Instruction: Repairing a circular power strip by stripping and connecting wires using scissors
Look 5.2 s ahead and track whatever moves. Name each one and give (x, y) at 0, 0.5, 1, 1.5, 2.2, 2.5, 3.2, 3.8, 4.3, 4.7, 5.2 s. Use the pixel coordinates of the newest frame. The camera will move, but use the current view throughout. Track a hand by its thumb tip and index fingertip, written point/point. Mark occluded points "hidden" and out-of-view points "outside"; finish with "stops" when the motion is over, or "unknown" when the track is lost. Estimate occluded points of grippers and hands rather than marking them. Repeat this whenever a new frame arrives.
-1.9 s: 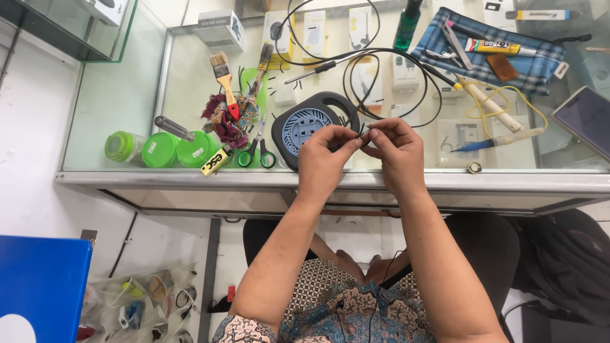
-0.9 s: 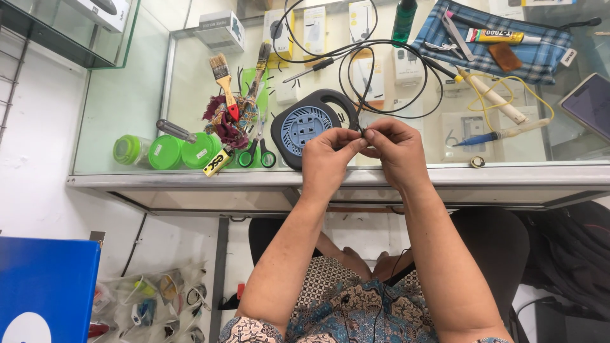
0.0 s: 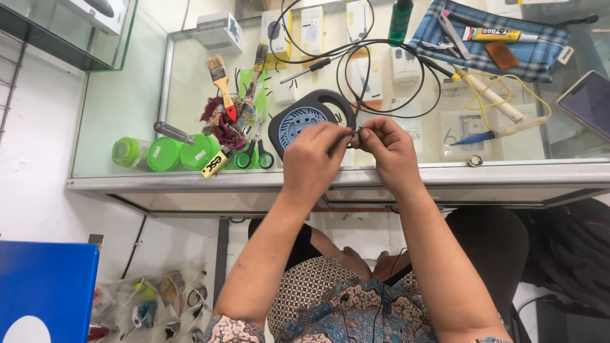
black power cable: (368, 74) (361, 74) (367, 73) (365, 74) (372, 79) (375, 78) (375, 79) (375, 81) stops
left hand: (348, 135)/(352, 132) (349, 143)/(349, 137) (339, 139)/(341, 137) (352, 143)/(356, 135) (341, 129)/(351, 115) (353, 133)/(357, 116) (346, 128)/(343, 129) (335, 136)/(333, 141) (335, 141)/(340, 138) stops
right hand: (364, 132)/(362, 128) (364, 130)/(363, 127) (358, 133)/(359, 127) (368, 128)/(366, 126) (366, 127)/(366, 124) (364, 129)/(362, 126) (353, 135)/(350, 129) (346, 146)/(344, 144) stops

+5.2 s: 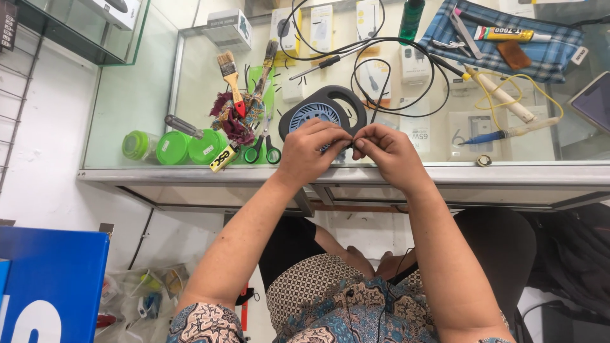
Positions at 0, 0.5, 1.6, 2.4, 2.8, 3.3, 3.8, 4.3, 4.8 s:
left hand: (347, 137)/(351, 137) (346, 135)/(350, 127) (337, 150)/(332, 160) (333, 145)/(335, 143) (339, 148)/(334, 151) (336, 156)/(335, 160) (333, 139)/(340, 136) (345, 142)/(341, 145) (320, 137)/(333, 120)
right hand: (357, 142)/(354, 139) (358, 140)/(355, 138) (345, 150)/(343, 148) (350, 151)/(348, 151) (350, 151)/(348, 151) (344, 154)/(343, 152) (352, 144)/(350, 142) stops

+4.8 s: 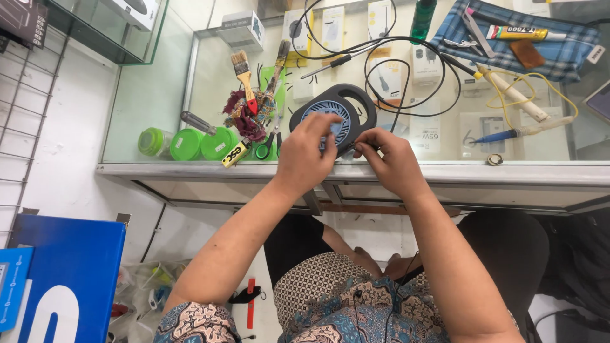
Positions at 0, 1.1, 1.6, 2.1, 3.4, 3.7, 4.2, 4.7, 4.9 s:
left hand: (330, 135)/(342, 119) (347, 147)/(346, 150) (351, 140)/(346, 142) (350, 140)/(348, 146) (352, 145)/(349, 151) (343, 144)/(350, 134) (351, 141)/(350, 144) (337, 141)/(340, 126) (345, 139)/(357, 134)

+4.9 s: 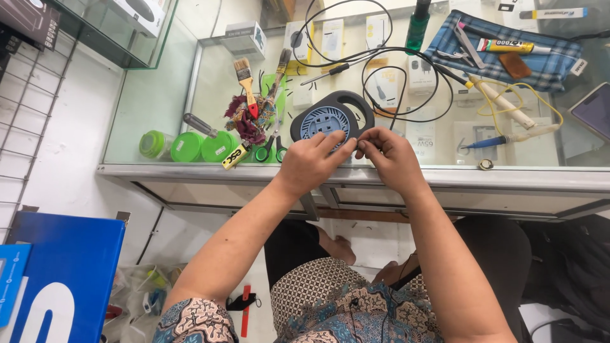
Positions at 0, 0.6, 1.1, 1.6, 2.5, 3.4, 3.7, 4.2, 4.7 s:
left hand: (342, 141)/(354, 136) (352, 146)/(351, 150) (346, 137)/(358, 136) (350, 141)/(349, 141) (345, 143)/(341, 144) (339, 136)/(350, 136) (348, 138)/(347, 139) (351, 137)/(348, 139) (353, 142)/(351, 141)

